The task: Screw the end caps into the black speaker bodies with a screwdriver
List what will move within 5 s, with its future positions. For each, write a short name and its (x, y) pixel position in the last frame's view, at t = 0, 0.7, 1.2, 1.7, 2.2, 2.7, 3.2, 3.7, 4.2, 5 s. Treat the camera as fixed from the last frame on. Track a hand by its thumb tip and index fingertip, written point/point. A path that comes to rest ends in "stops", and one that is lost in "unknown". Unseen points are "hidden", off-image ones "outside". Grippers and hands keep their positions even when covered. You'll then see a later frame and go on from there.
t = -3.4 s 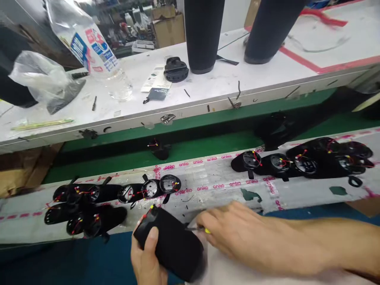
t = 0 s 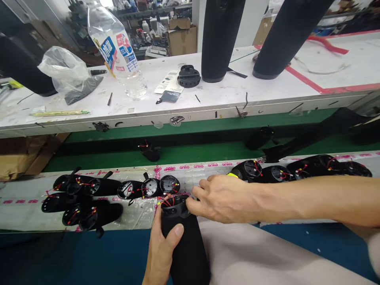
yellow and black hand tool: (214, 187) (187, 190) (139, 154) (167, 155) (201, 199) (199, 212) (199, 212) (199, 210) (198, 216) (196, 211)
black cylindrical speaker body: (185, 241) (144, 229) (139, 212) (143, 208) stops
black cylindrical speaker body: (149, 150) (149, 150) (142, 155) (154, 175) (184, 228) (184, 235) (186, 235) (185, 235) (185, 239) (187, 239)
left hand: (178, 216)/(170, 198) (151, 223)/(129, 222) (151, 209)/(135, 213) unknown
right hand: (204, 201)/(199, 205) (179, 195)/(181, 193) (139, 162)/(139, 155) (158, 168)/(159, 161) (201, 203)/(196, 199) (197, 211)/(206, 210) (214, 207)/(208, 212) (194, 217)/(201, 210) (203, 212)/(206, 215) (198, 213)/(201, 210)

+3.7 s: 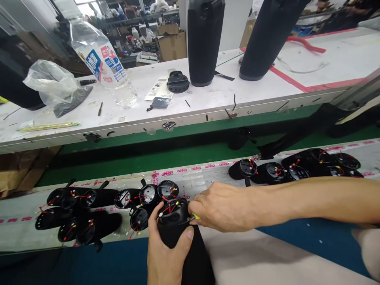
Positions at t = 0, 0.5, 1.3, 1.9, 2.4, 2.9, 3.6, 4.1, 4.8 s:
yellow and black hand tool: (197, 216) (196, 222) (194, 217) (194, 218) (193, 221) (197, 191) (199, 196) (199, 214) (196, 210)
left hand: (184, 224)/(162, 203) (185, 224)/(160, 206) (186, 221)/(164, 207) (187, 218)/(162, 205) (187, 218)/(160, 208) (182, 218)/(160, 206) (166, 226)/(174, 207) (172, 224)/(171, 202) (177, 222)/(174, 199)
right hand: (191, 224)/(198, 215) (200, 217)/(204, 220) (196, 219)/(199, 216) (192, 219)/(200, 216) (205, 217)/(203, 223) (182, 205)/(181, 197) (190, 208)/(191, 199) (191, 221)/(202, 212) (194, 218)/(202, 210)

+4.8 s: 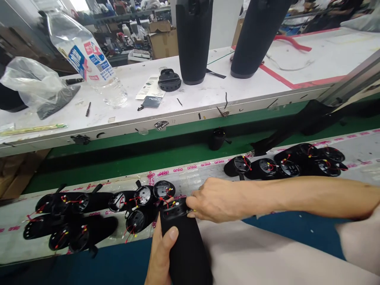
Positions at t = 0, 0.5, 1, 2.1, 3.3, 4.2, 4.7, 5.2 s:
yellow and black hand tool: (192, 211) (196, 211) (196, 213) (195, 217) (197, 214) (190, 219) (189, 218) (194, 199)
left hand: (173, 225)/(170, 200) (173, 222)/(168, 200) (178, 220)/(164, 204) (182, 221)/(161, 205) (178, 221)/(160, 203) (173, 225)/(157, 206) (178, 223)/(160, 205) (167, 220)/(157, 203)
right hand: (190, 219)/(198, 210) (189, 217)/(199, 209) (189, 221)/(199, 213) (192, 221)/(201, 212) (187, 220)/(191, 209) (190, 221)/(195, 214) (196, 211)/(196, 211) (188, 207)/(191, 202)

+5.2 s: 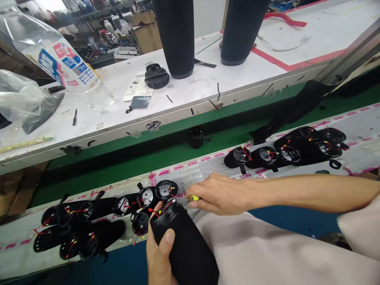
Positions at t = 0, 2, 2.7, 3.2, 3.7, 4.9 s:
yellow and black hand tool: (195, 198) (185, 225) (182, 223) (182, 224) (185, 215) (208, 207)
black cylindrical speaker body: (185, 245) (179, 255) (181, 256) (182, 255) (183, 248) (192, 230)
left hand: (169, 222)/(158, 205) (153, 237)/(151, 213) (164, 232)/(155, 208) (168, 234)/(155, 211) (164, 232)/(156, 203) (150, 224)/(158, 199)
right hand: (189, 207)/(192, 201) (185, 222)/(189, 217) (193, 210)/(189, 213) (191, 210)/(189, 215) (181, 221)/(184, 209) (207, 238)/(194, 216)

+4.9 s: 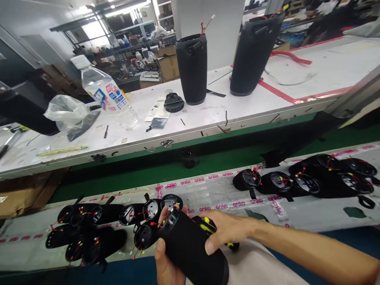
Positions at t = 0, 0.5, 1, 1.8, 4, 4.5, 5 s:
yellow and black hand tool: (211, 227) (198, 236) (194, 239) (208, 214) (170, 166) (187, 172) (201, 193)
black cylindrical speaker body: (193, 249) (190, 266) (189, 271) (189, 267) hidden hidden hidden
black cylindrical speaker body: (189, 158) (189, 158) (189, 158) (189, 158) (171, 164) (174, 173) (184, 233)
left hand: (153, 235)/(163, 211) (166, 241)/(160, 222) (169, 240)/(161, 223) (174, 236)/(164, 220) unknown
right hand: (207, 260)/(196, 235) (195, 240)/(202, 234) (196, 233)/(198, 232) (197, 222)/(194, 225) (169, 170)/(169, 164) (189, 175)/(183, 175) (195, 214)/(189, 196)

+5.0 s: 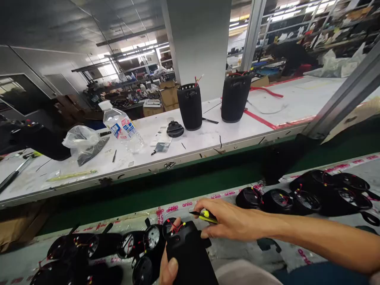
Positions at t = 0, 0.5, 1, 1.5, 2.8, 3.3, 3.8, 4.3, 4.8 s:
yellow and black hand tool: (207, 215) (209, 256) (208, 258) (208, 259) (208, 239) (208, 234) (213, 247) (209, 236) (207, 255)
black cylindrical speaker body: (192, 256) (196, 283) (198, 274) (205, 274) (202, 283) outside (195, 283) outside (199, 283)
left hand: (169, 250)/(178, 225) (189, 266)/(173, 240) (192, 263)/(174, 239) (193, 265)/(172, 241) (186, 267)/(183, 237) (185, 263)/(178, 234) unknown
right hand: (202, 239)/(195, 219) (207, 261)/(210, 253) (213, 251)/(211, 248) (217, 249)/(214, 251) (203, 252)/(210, 248) (199, 243)/(212, 246) (196, 255)/(208, 253) (203, 246)/(206, 244) (204, 260)/(209, 248)

